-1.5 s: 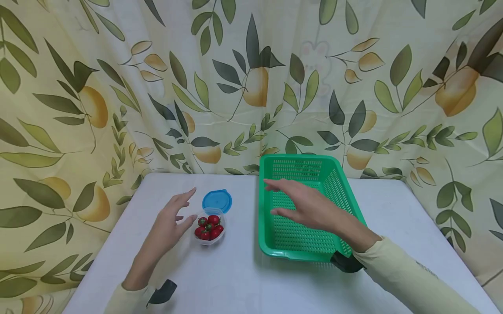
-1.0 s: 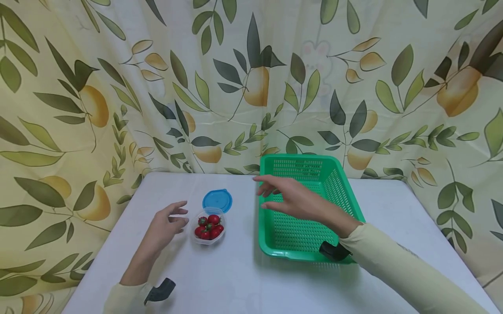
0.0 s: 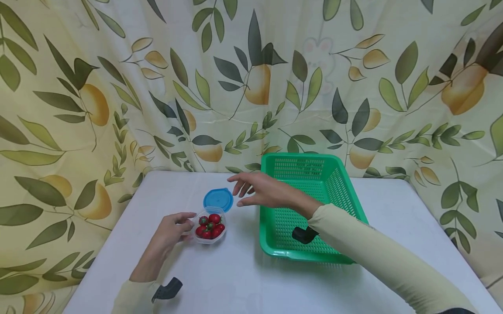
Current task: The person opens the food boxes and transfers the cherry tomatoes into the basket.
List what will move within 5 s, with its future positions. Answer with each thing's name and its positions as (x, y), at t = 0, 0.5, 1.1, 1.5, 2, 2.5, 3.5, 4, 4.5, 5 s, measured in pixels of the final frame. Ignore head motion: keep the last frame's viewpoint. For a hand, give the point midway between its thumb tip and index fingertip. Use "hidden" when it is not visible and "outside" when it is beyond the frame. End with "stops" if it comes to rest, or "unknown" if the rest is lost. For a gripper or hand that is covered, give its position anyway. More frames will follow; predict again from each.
red cherry tomato: (215, 219) (215, 219) (215, 219) (215, 219) hidden hidden (210, 221) (214, 215) (221, 212) (240, 208)
right hand: (241, 193) (230, 205) (222, 218) (218, 222) (218, 225) (221, 228) (219, 221) (223, 216) (230, 214) (248, 210)

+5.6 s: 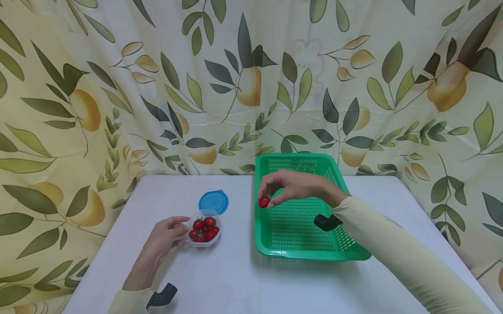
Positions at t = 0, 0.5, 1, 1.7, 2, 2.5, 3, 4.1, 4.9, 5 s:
red cherry tomato: (264, 201) (278, 199) (286, 196) (296, 222) (296, 222) (296, 222) (296, 222) hidden hidden hidden
right hand: (272, 204) (288, 201) (295, 197) (298, 194) (289, 195) (271, 198) (256, 202) (222, 213) (212, 224) (212, 224)

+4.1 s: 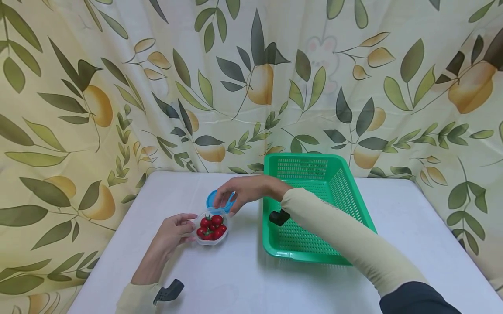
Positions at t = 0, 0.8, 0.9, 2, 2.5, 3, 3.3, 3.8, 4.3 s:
red cherry tomato: (205, 222) (205, 222) (205, 222) hidden hidden hidden (210, 230) (211, 227) (215, 224)
right hand: (230, 212) (220, 223) (220, 223) (217, 227) (220, 229) (220, 235) (219, 232) (220, 227) (224, 224)

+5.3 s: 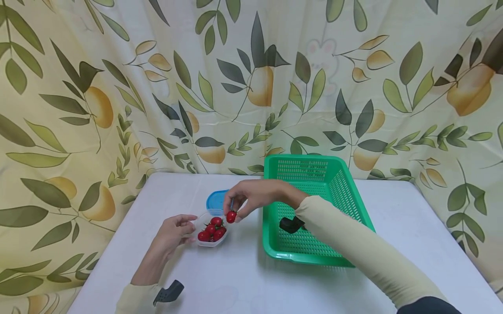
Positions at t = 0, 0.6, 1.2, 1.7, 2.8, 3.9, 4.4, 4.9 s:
red cherry tomato: (231, 216) (247, 211) (264, 206) (277, 203) (294, 201) (308, 252) stops
right hand: (239, 218) (256, 212) (273, 208) (285, 206) (303, 203) (279, 204) (257, 209) (241, 213)

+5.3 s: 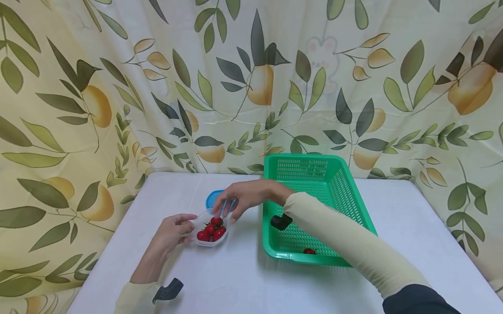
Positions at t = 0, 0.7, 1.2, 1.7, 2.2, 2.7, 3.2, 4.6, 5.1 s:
red cherry tomato: (209, 230) (209, 230) (209, 230) (208, 232) (206, 231) (207, 224) (210, 220) (238, 209) (252, 207)
right hand: (230, 218) (218, 226) (215, 231) (216, 234) (216, 234) (216, 226) (219, 222) (246, 211) (260, 209)

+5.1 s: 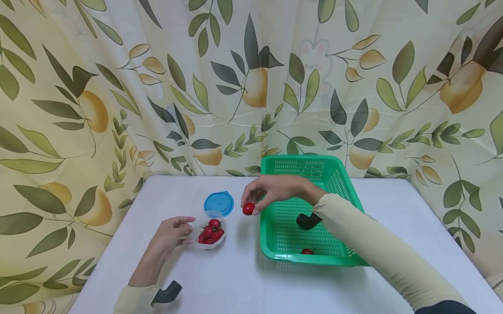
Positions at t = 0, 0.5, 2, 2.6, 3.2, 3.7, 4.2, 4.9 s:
red cherry tomato: (248, 208) (261, 205) (290, 200) (287, 219) stops
right hand: (257, 210) (270, 206) (299, 202) (296, 198) (278, 200) (258, 204) (241, 208) (227, 217)

